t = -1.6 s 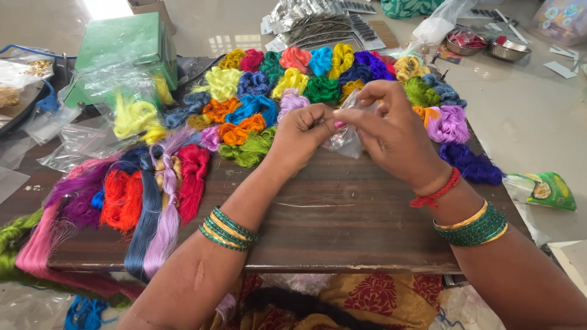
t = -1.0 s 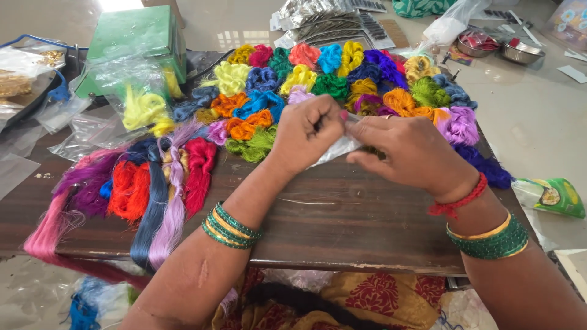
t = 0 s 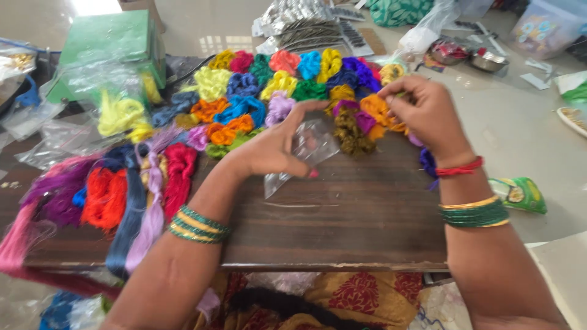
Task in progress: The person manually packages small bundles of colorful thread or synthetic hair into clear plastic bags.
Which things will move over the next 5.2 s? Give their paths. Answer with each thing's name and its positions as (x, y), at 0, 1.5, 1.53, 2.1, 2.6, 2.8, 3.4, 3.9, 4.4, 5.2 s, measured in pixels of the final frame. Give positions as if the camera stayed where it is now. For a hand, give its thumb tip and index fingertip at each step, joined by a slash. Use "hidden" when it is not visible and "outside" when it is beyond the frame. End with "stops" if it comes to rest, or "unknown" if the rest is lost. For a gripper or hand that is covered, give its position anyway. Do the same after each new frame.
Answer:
clear plastic zip bag: (305, 154) (314, 166) (315, 166) (306, 176) (299, 181) (294, 185) (315, 160) (317, 163) (322, 181) (316, 159)
olive-brown thread bundle: (351, 133) (357, 112) (350, 114) (327, 142) (328, 170) (309, 173) (326, 146) (320, 154) (325, 184) (322, 161)
left hand: (308, 177)/(324, 106) (317, 190)/(326, 101) (318, 191)/(328, 102) (308, 197)/(328, 104) (304, 199)/(332, 112) (298, 197)/(333, 115) (305, 181)/(324, 132) (316, 178)/(328, 142) (327, 172)/(330, 164) (314, 156)/(314, 142)
right hand: (386, 103)/(377, 98) (368, 111)/(365, 87) (365, 114)/(362, 89) (338, 152)/(336, 130) (347, 174)/(333, 164) (338, 201)/(315, 174) (341, 151)/(345, 135) (337, 166)/(325, 149) (342, 202)/(331, 189) (349, 165)/(336, 142)

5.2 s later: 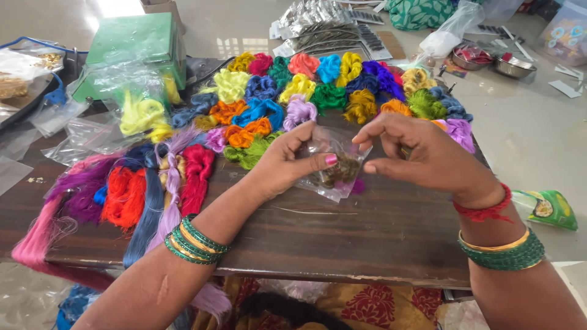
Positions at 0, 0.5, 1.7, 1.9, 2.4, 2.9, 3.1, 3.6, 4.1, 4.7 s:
clear plastic zip bag: (334, 167) (332, 156) (329, 154) (327, 158) (331, 152) (329, 153) (331, 155) (329, 162) (323, 161) (312, 162)
olive-brown thread bundle: (339, 169) (341, 155) (331, 147) (327, 152) (331, 151) (331, 161) (330, 163) (327, 164) (325, 163) (315, 160)
left hand: (332, 164)/(332, 150) (326, 153)/(323, 141) (319, 138)/(319, 141) (319, 136)/(317, 139) (322, 142)/(321, 144) (323, 152)/(314, 155) (324, 148)/(319, 152) (325, 148)/(327, 149) (323, 142)/(324, 141) (311, 136)/(303, 139)
right hand: (368, 174)/(355, 151) (359, 140)/(363, 130) (357, 139)/(364, 121) (343, 151)/(340, 143) (338, 149)/(340, 142) (338, 149)/(340, 147) (338, 149)/(342, 148) (339, 150)/(339, 146) (555, 104)/(550, 107) (359, 139)/(346, 113)

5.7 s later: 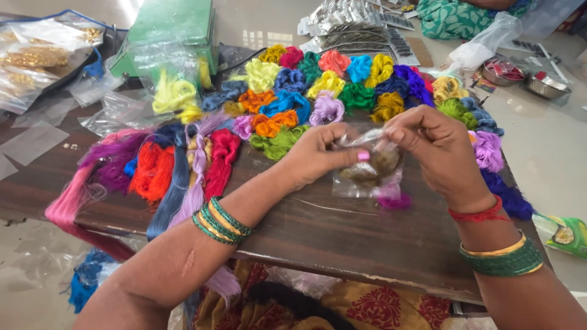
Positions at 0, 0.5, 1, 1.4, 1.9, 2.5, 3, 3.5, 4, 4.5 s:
clear plastic zip bag: (369, 165) (351, 161) (356, 166) (345, 151) (129, 52) (353, 165) (366, 148) (368, 150) (352, 173) (117, 66)
olive-brown thread bundle: (371, 166) (351, 163) (356, 168) (345, 151) (130, 59) (351, 170) (364, 151) (366, 155) (352, 177) (114, 68)
bunch of empty clear plastic bags: (117, 114) (117, 114) (117, 114) (117, 114) (117, 114) (117, 114) (119, 98) (79, 118) (68, 116) (68, 116)
left hand: (363, 158)/(367, 140) (347, 131)/(354, 122) (351, 135)/(355, 131) (335, 124)/(335, 121) (106, 38)/(101, 28) (204, 105)/(203, 101) (141, 114)/(117, 115) (62, 126)/(8, 119) (330, 193)/(312, 127) (99, 77)/(94, 58)
right hand: (394, 133)/(393, 134) (374, 144)/(370, 138) (395, 154)/(374, 153) (380, 149)/(375, 124) (395, 138)/(389, 117) (375, 153)/(364, 152) (396, 136)/(385, 132) (395, 137)/(384, 135) (379, 160)/(367, 155) (375, 159)/(357, 144)

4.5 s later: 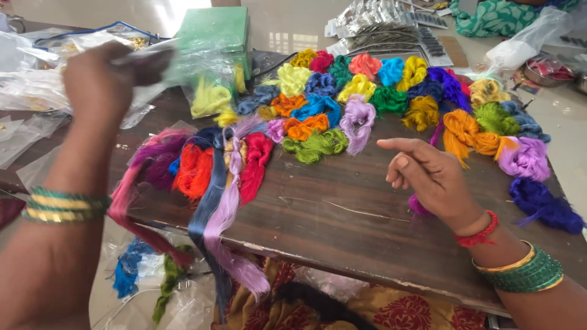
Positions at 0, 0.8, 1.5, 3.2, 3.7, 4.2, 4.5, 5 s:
clear plastic zip bag: (151, 64) (162, 84) (173, 86) stops
olive-brown thread bundle: (149, 66) (162, 91) (173, 89) stops
bunch of empty clear plastic bags: (128, 110) (128, 110) (99, 114) hidden hidden hidden hidden hidden
left hand: (135, 74)/(132, 56) (170, 82)/(141, 63) (64, 116)/(53, 109) (222, 108)/(238, 96) unknown
right hand: (400, 162)/(382, 146) (395, 165)/(382, 142) (402, 163)/(388, 147) (507, 136)/(497, 123) outside (544, 323)/(577, 328) outside outside/(568, 321)

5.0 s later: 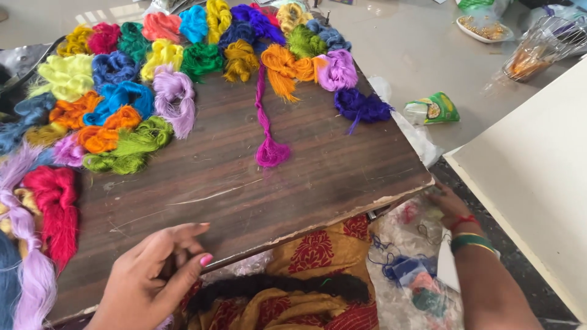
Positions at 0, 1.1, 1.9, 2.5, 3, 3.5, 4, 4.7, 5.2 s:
clear plastic zip bag: hidden (424, 205) (429, 159) (308, 194) (247, 178) (154, 106) (152, 124) (148, 141) (145, 122)
small dark blue thread tangle: (396, 267) (406, 265) (393, 261) (363, 271) hidden hidden hidden hidden hidden
left hand: (201, 266)/(203, 231) (196, 250)/(189, 219) (288, 238)/(289, 204) (281, 190)/(274, 193) (212, 183)/(210, 180) (110, 99)/(121, 112) (159, 131)/(123, 126) (155, 137)/(146, 129) (141, 131)/(134, 128)
right hand: (424, 196)/(426, 186) (439, 208)/(440, 205) (493, 165)/(499, 168) (440, 242)/(431, 232) (299, 208)/(288, 70) (181, 106)/(182, 104) (176, 119)/(196, 122) (146, 167)/(130, 131) (176, 172)/(168, 152)

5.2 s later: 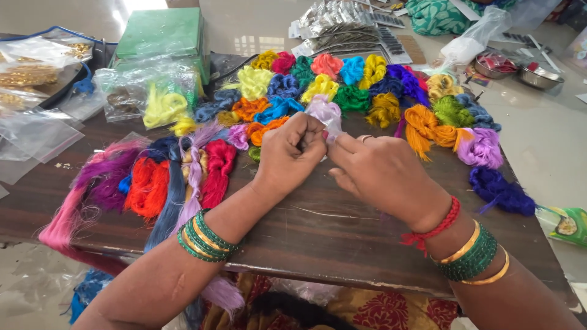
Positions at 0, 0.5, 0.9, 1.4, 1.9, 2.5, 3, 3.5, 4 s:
clear plastic zip bag: (330, 133) (335, 149) (333, 160) (344, 160) (346, 163) (337, 161) (334, 162) (330, 157) (338, 151)
golden-orange thread bundle: (428, 129) (428, 129) (428, 129) (421, 132) (412, 136) (402, 123) (373, 125) (338, 146) (338, 155)
left hand: (321, 138)/(318, 134) (337, 166)/(329, 126) (333, 195)/(350, 120) (340, 184)/(348, 115) (338, 191)/(354, 120) (335, 189)/(348, 113) (339, 189)/(346, 111) (336, 177)/(333, 101) (348, 179)/(327, 97)
right hand: (336, 178)/(340, 161) (351, 194)/(342, 169) (353, 202)/(318, 169) (422, 119)/(436, 121) (422, 139)/(420, 129) (423, 95)/(415, 80) (381, 114)/(380, 95) (354, 159)/(356, 157) (370, 175)/(360, 148)

